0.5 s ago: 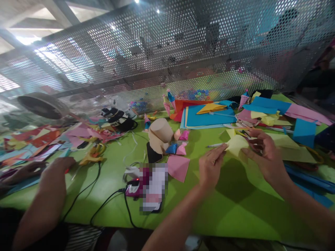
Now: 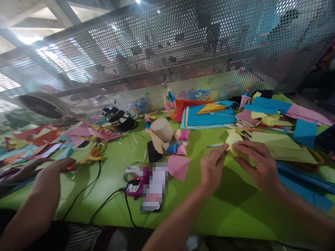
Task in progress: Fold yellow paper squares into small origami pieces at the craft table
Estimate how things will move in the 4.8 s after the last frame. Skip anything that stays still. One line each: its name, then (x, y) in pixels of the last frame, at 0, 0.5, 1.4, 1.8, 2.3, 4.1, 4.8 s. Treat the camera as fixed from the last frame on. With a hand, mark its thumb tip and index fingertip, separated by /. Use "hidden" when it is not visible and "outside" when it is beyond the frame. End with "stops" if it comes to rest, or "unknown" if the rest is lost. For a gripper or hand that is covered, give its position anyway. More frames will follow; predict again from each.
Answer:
folded yellow origami paper: (236, 145) (234, 144) (236, 148) (240, 169) (236, 170) (236, 148) (237, 148)
left hand: (226, 153)/(230, 145) (227, 154)/(232, 146) (231, 157)/(237, 150) (230, 157)/(234, 155) (231, 159)/(231, 159) (224, 153)/(227, 152) (227, 154)/(231, 150)
right hand: (237, 155)/(233, 145) (237, 157)/(232, 149) (238, 157)/(237, 157) (240, 156)/(235, 153) (238, 156)/(236, 158) (245, 155)/(247, 143) (237, 157)/(233, 153)

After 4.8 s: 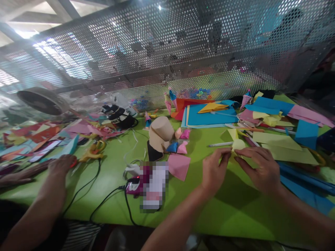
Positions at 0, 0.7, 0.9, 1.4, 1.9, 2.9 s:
folded yellow origami paper: (238, 148) (240, 166) (239, 170) (238, 171) (233, 159) (235, 168)
left hand: (229, 154)/(232, 150) (231, 154)/(236, 153) (231, 156)/(235, 154) (230, 157)/(230, 157) (228, 156)/(230, 152) (229, 156)/(231, 157)

